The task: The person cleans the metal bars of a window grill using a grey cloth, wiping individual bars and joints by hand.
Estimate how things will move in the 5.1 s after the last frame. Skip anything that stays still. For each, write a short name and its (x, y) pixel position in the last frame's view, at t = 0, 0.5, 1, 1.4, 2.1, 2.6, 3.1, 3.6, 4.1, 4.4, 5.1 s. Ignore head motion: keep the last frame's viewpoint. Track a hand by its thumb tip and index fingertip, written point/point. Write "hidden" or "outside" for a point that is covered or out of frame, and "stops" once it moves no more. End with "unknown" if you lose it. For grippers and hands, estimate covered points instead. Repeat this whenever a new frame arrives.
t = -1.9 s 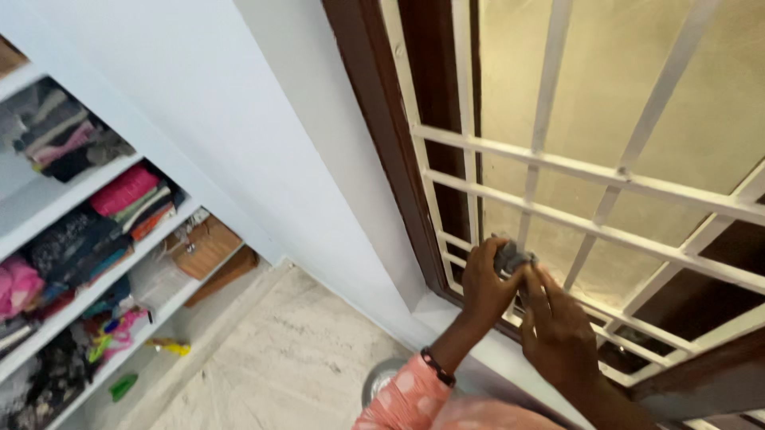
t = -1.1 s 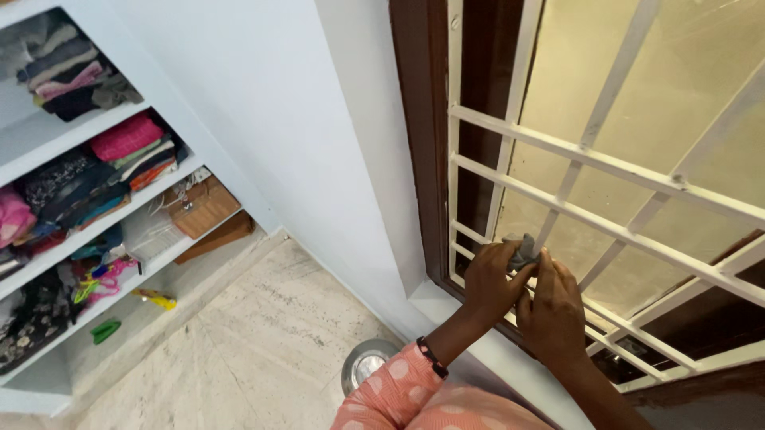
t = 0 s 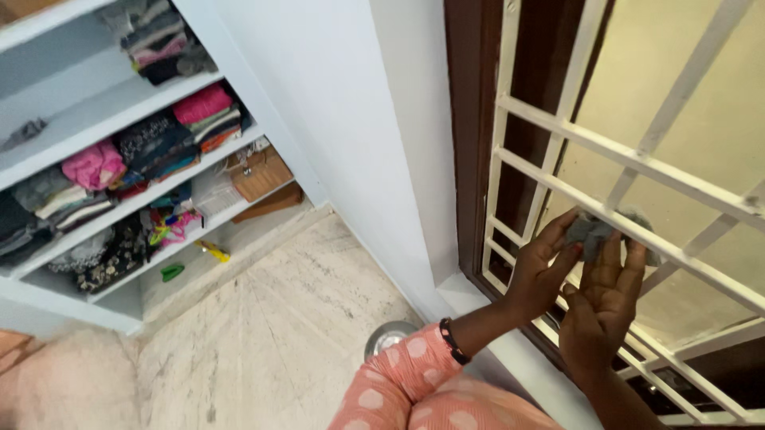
grey cloth: (601, 233) (575, 273) (582, 254) (578, 252) (572, 270) (575, 280) (578, 283) (564, 280) (568, 254) (562, 284) (611, 349)
left hand: (578, 248)/(579, 211) (562, 290)/(560, 259) (578, 269)/(567, 215) (586, 259)/(571, 236) (567, 297)/(562, 299) (568, 268)/(544, 271) (545, 279)/(545, 257) (543, 274)/(555, 270) (547, 250)/(562, 237) (530, 283)/(535, 273) (580, 272)/(576, 266)
right hand: (572, 293)/(640, 234) (566, 308)/(599, 263) (559, 288)/(604, 246) (568, 287)/(608, 229) (551, 305)/(577, 275) (579, 320)/(573, 300) (582, 325)/(580, 293) (573, 304)/(561, 292) (550, 293)/(537, 287) (553, 328)/(542, 323) (602, 397)/(613, 413)

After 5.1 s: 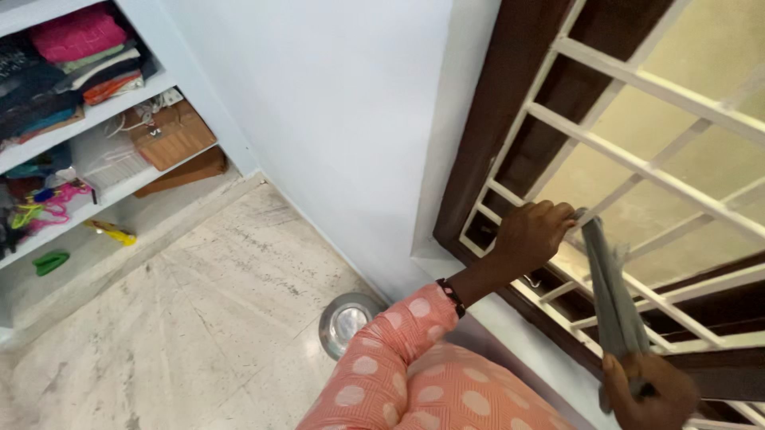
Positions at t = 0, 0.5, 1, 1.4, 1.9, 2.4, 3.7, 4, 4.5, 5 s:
grey cloth: (611, 293) (709, 337) (736, 298) (720, 286) (696, 291) (670, 309) (646, 304) outside (701, 299) (655, 314)
left hand: (575, 223)/(568, 217) (617, 243)/(614, 221) (687, 254)/(703, 238) (697, 259)/(709, 256) (673, 286)/(663, 270) (656, 298)/(633, 279) (609, 328)/(604, 320) (724, 243)/(712, 241) (667, 354)/(676, 333) (606, 351)/(604, 320)
right hand: (605, 339)/(616, 351) (714, 361)/(757, 346) (730, 319)/outside (717, 312)/outside (684, 322)/(696, 297) (684, 348)/(664, 351) (648, 333)/(635, 339) outside (714, 342)/(699, 328) (657, 352)/(638, 364)

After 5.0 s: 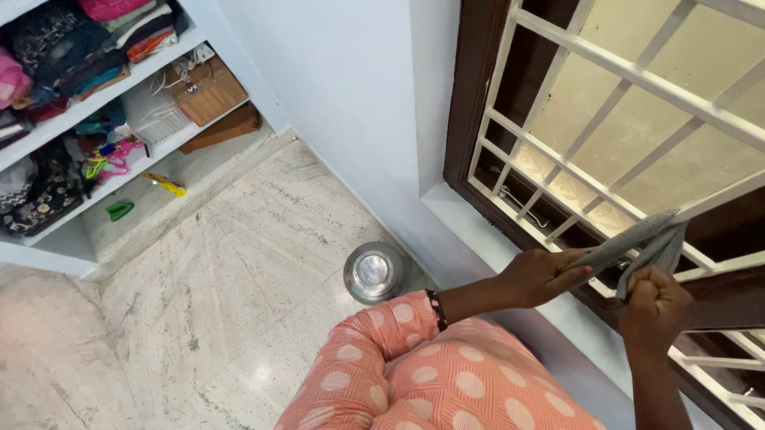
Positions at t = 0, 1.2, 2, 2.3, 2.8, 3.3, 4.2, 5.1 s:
grey cloth: (649, 241) (697, 218) (641, 220) (633, 270) (550, 289) (506, 222) (534, 279) (539, 279)
left hand: (588, 271)/(596, 248) (637, 291)/(632, 279) (468, 181)/(485, 184) (417, 164)/(432, 157) (528, 284)/(534, 269) (459, 217)/(467, 212) (483, 264)/(487, 258) (496, 266)/(504, 258)
right hand: (646, 281)/(625, 292) (706, 245)/(735, 195) (642, 294)/(663, 256) (619, 336)/(597, 319) (581, 309)/(562, 289) (559, 242)/(561, 226) (580, 315)/(584, 292) (583, 313)/(577, 293)

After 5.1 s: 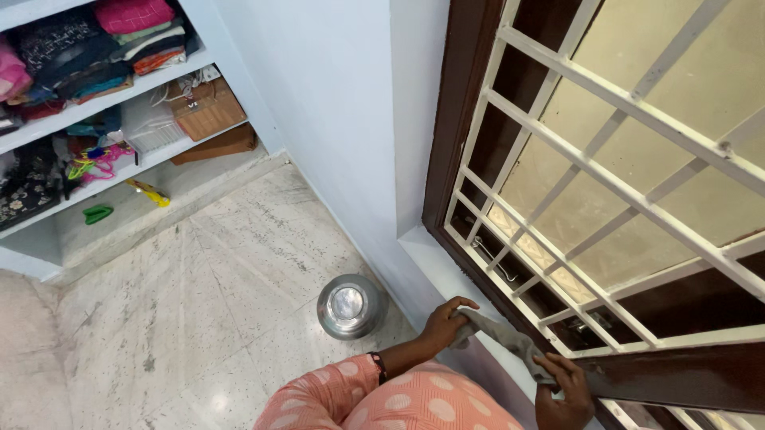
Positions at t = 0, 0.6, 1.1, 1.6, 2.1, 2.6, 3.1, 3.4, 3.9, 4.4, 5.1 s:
grey cloth: (504, 337) (537, 278) (660, 132) (550, 59) (641, 113) (703, 154) outside (684, 127) (549, 59) (754, 194) (602, 189)
left hand: (464, 319)/(473, 311) (496, 264)/(494, 255) (611, 126)/(638, 108) (498, 64)/(511, 41) (589, 120)/(598, 94) outside (734, 216)/outside (612, 145)/(646, 131) (504, 74)/(515, 55) (697, 199)/(719, 186) (554, 180)/(572, 175)
right hand: (544, 376)/(539, 356) (567, 325)/(578, 313) (644, 190)/(646, 177) (584, 103)/(590, 98) (689, 196)/(675, 181) (716, 222)/(709, 207) (733, 201)/(731, 188) (659, 147)/(664, 137) (557, 94)/(556, 67) (740, 235)/(748, 215) (615, 213)/(617, 204)

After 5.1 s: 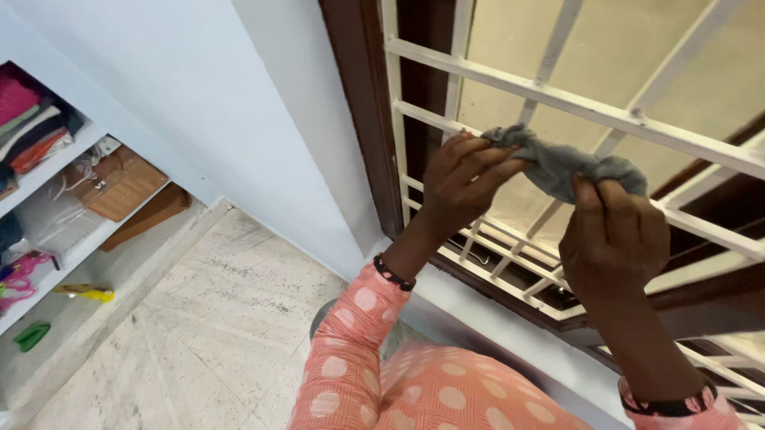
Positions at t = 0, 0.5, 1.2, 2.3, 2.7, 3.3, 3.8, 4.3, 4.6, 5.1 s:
grey cloth: (562, 166) (452, 115) (737, 231) (564, 257) (565, 198) (536, 223) (529, 246) (534, 253) (536, 254) (517, 245)
left hand: (510, 168)/(526, 160) (425, 130)/(432, 118) (694, 257)/(716, 252) (558, 264)/(539, 241) (555, 202)/(533, 161) (542, 231)/(528, 212) (515, 250)/(512, 229) (515, 240)/(509, 234) (517, 261)/(515, 256) (510, 288)/(506, 279)
right hand: (583, 188)/(583, 179) (472, 147)/(464, 124) (742, 282)/(761, 265) (585, 280)/(609, 251) (550, 228)/(587, 183) (537, 273)/(565, 238) (536, 261)/(539, 244) (536, 322)/(528, 317) (534, 298)/(524, 289) (525, 273)/(519, 275)

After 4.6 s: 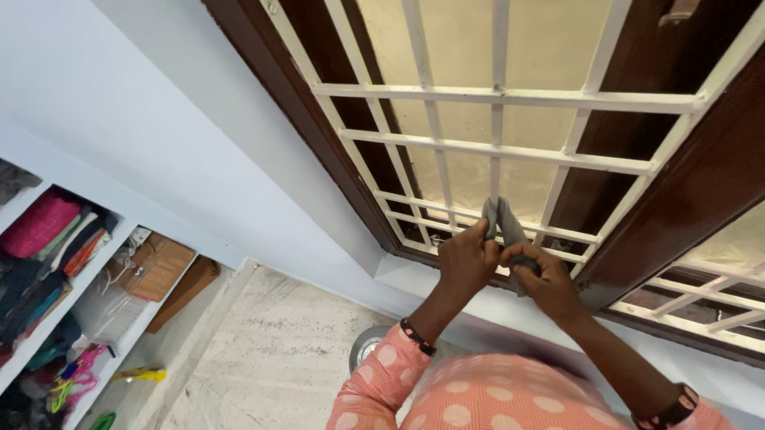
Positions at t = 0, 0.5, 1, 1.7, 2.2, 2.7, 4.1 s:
grey cloth: (506, 227) (488, 224) (506, 240) (499, 219) (486, 221) (501, 335) (451, 201)
left hand: (488, 237)/(487, 234) (490, 264)/(486, 257) (479, 221)/(476, 224) (483, 246)/(480, 244) (462, 254)/(461, 253) (441, 208)/(444, 201) (432, 166)/(435, 170)
right hand: (517, 269)/(505, 262) (502, 247)/(497, 251) (534, 302)/(531, 305) (511, 263)/(502, 266) (514, 259)/(509, 273) (501, 309)/(500, 296) (458, 219)/(454, 193)

